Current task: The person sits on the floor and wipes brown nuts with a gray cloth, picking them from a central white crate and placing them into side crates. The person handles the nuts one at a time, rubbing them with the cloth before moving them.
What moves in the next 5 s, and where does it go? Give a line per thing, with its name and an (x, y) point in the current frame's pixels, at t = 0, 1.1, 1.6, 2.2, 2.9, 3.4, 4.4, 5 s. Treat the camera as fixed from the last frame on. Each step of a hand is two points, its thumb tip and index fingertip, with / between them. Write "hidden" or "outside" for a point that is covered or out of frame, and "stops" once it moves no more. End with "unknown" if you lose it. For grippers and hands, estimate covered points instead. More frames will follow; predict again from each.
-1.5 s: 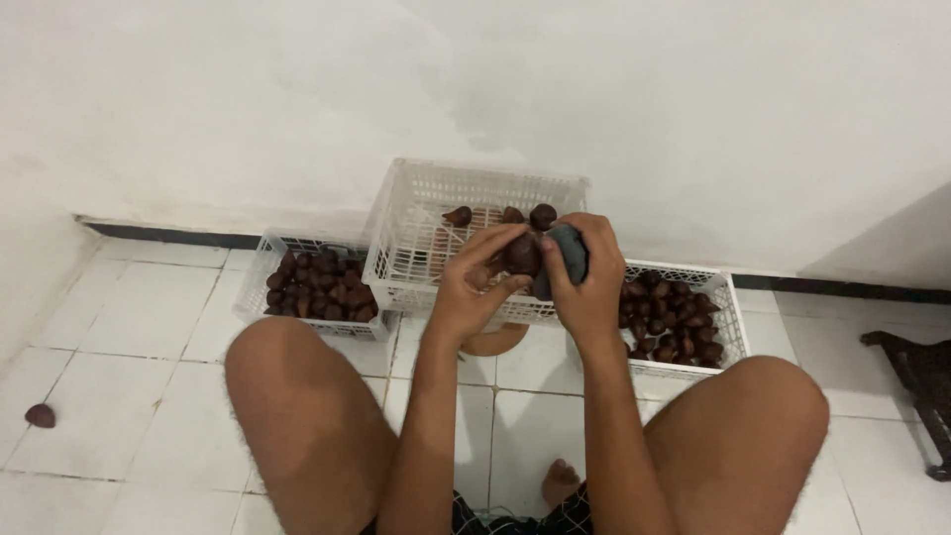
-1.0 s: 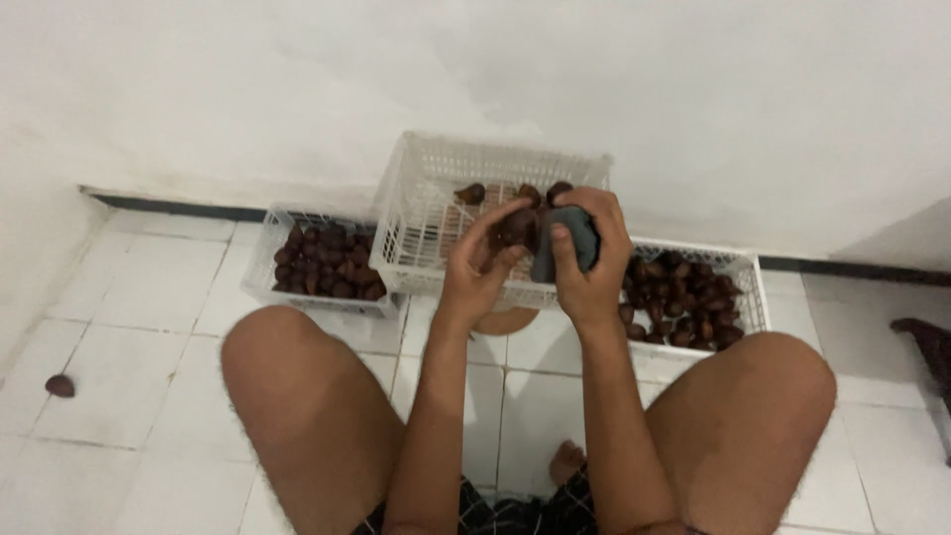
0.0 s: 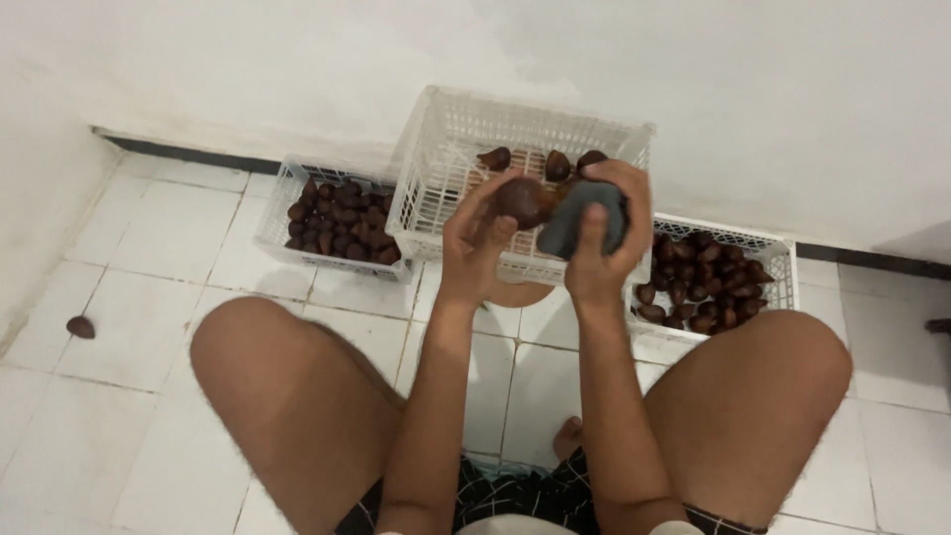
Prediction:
gray cloth: (584, 218) (586, 223) (590, 236) (602, 224) (582, 222) (569, 237) (556, 225) (552, 223)
brown nut: (522, 202) (529, 220) (529, 216) (544, 209) (532, 213) (522, 207) (358, 248) hidden
left hand: (515, 217)/(512, 174) (512, 214)/(540, 185) (525, 211)/(528, 183) (547, 235)/(524, 197) (521, 231)/(517, 193) (521, 226)/(505, 194) (339, 246)/(351, 233) (365, 272)/(377, 265)
right hand: (594, 212)/(589, 175) (570, 198)/(576, 179) (582, 222)/(587, 185) (604, 199)/(604, 175) (570, 201)/(580, 179) (570, 224)/(567, 189) (540, 215)/(552, 211) (539, 212)/(551, 210)

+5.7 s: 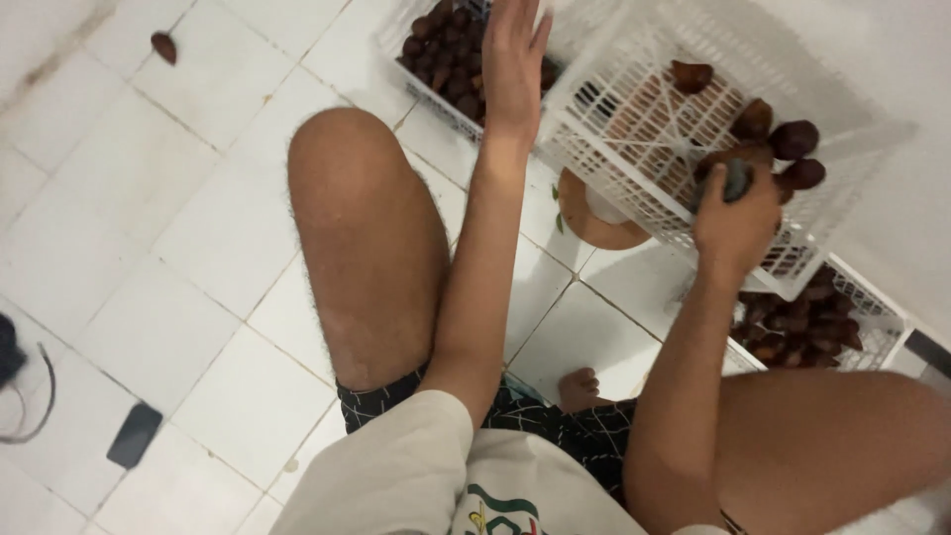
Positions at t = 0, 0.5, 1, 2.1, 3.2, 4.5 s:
gray cloth: (730, 181) (721, 180) (893, 267) (891, 249) (713, 148) (737, 103)
small white crate of nuts: (802, 320) (802, 320) (802, 320) (802, 320) (802, 320) (752, 347)
left hand: (506, 26)/outside (735, 118)/(773, 76) (699, 158)/(714, 127) (847, 285)/(923, 231) (675, 177)/(726, 119) (699, 136)/(751, 66)
right hand: (722, 166)/(734, 169) (714, 173)/(737, 172) outside/(941, 265) outside (709, 314)/(706, 335) (661, 288)/(696, 276)

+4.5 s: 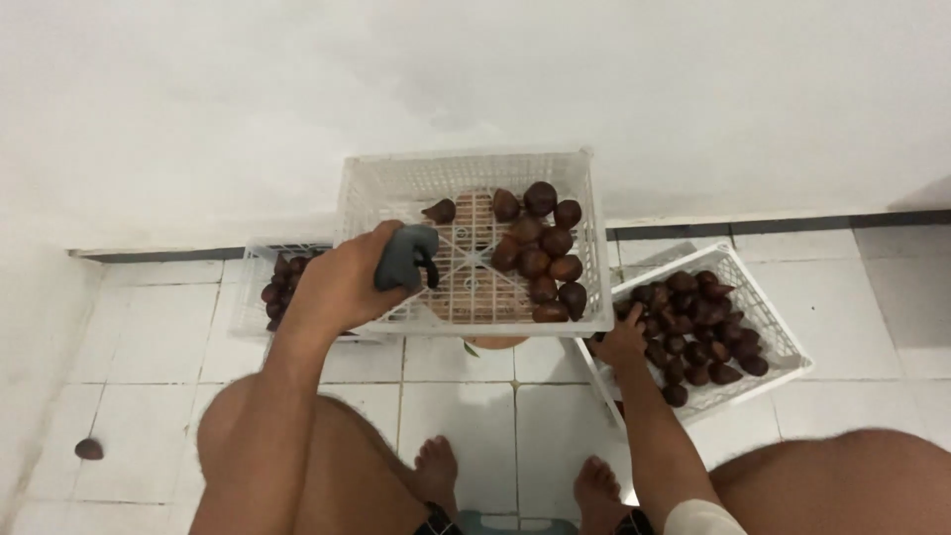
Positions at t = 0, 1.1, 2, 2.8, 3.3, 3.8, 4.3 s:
gray cloth: (407, 257) (375, 265) (365, 230) (460, 283) (468, 291) stops
brown nut: hidden hidden (504, 256) (374, 287) stops
brown nut: hidden hidden hidden hidden hidden (689, 262) (478, 223)
left hand: (406, 292)/(403, 225) (377, 304)/(372, 237) (372, 277)/(358, 215) (461, 309)/(447, 252) (467, 275)/(460, 230) (474, 257)/(469, 221) (501, 225)/(502, 206)
right hand: (590, 334)/(610, 303) (620, 353)/(626, 335) (523, 272)/(504, 234) (667, 261)/(679, 256) (621, 375)/(639, 362) (669, 261)/(702, 264) (564, 240)/(586, 197)

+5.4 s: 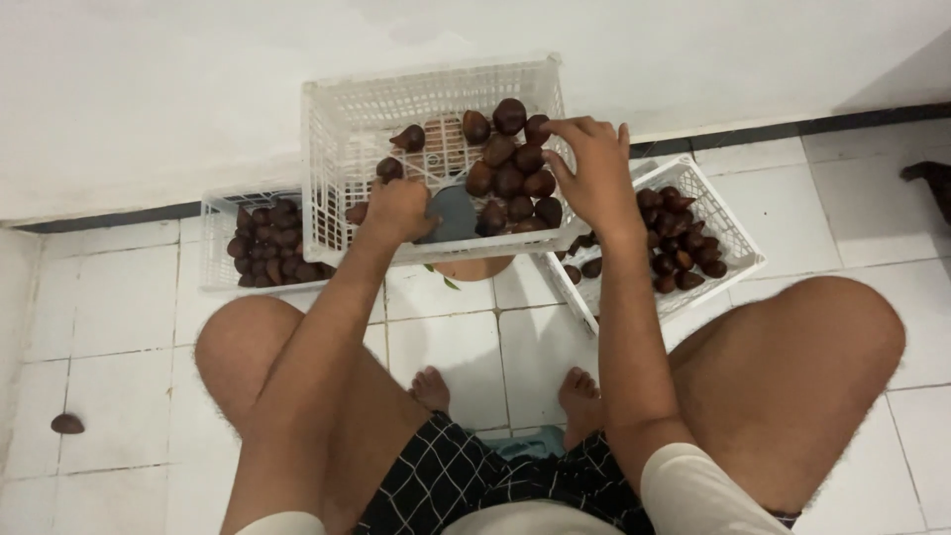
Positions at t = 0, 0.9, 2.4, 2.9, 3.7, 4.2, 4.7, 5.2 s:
gray cloth: (449, 214) (443, 155) (475, 233) (384, 305) (461, 245) stops
left hand: (436, 213)/(422, 214) (398, 159)/(384, 162) (426, 272)/(429, 256) (397, 288)/(420, 271) (392, 171)/(381, 132) (401, 185)/(389, 158) (391, 192)/(379, 166) (375, 200)/(362, 177)
right hand: (546, 152)/(540, 128) (512, 155)/(504, 117) (499, 204)/(489, 162) (466, 277)/(440, 193) (570, 129)/(576, 98) (600, 273)/(609, 258) (595, 305)/(616, 288) (594, 327)/(594, 297)

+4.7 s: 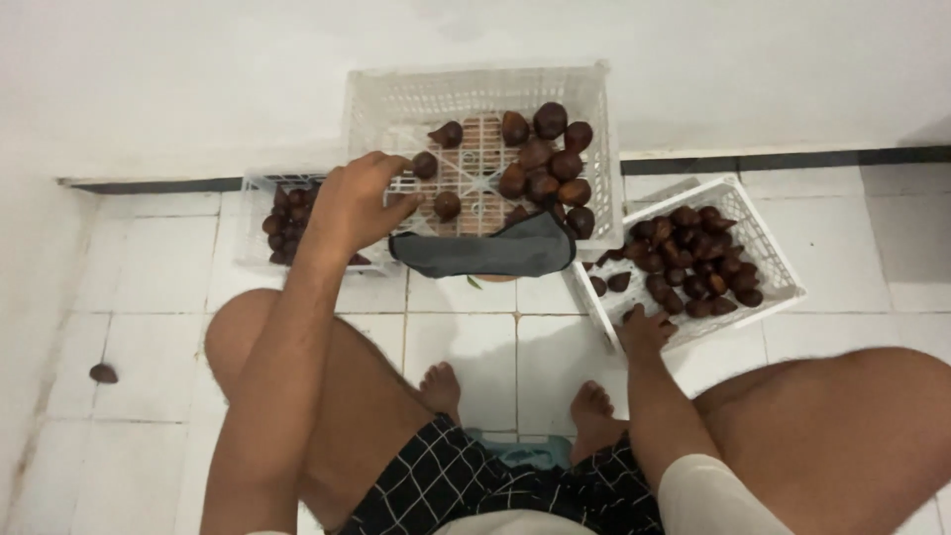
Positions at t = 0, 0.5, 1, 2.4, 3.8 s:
brown nut: (398, 204) (398, 204) (398, 204) (394, 127) hidden
handful of brown nuts: hidden hidden (626, 335) (614, 170) (500, 190)
left hand: (418, 194)/(409, 167) (402, 201)/(392, 176) (397, 202)/(384, 179) (363, 118)/(385, 114) (433, 180)/(442, 132)
right hand: (615, 322)/(639, 307) (611, 344)/(615, 313) (622, 352)/(614, 334) (581, 136)/(628, 120) (500, 184)/(489, 157)

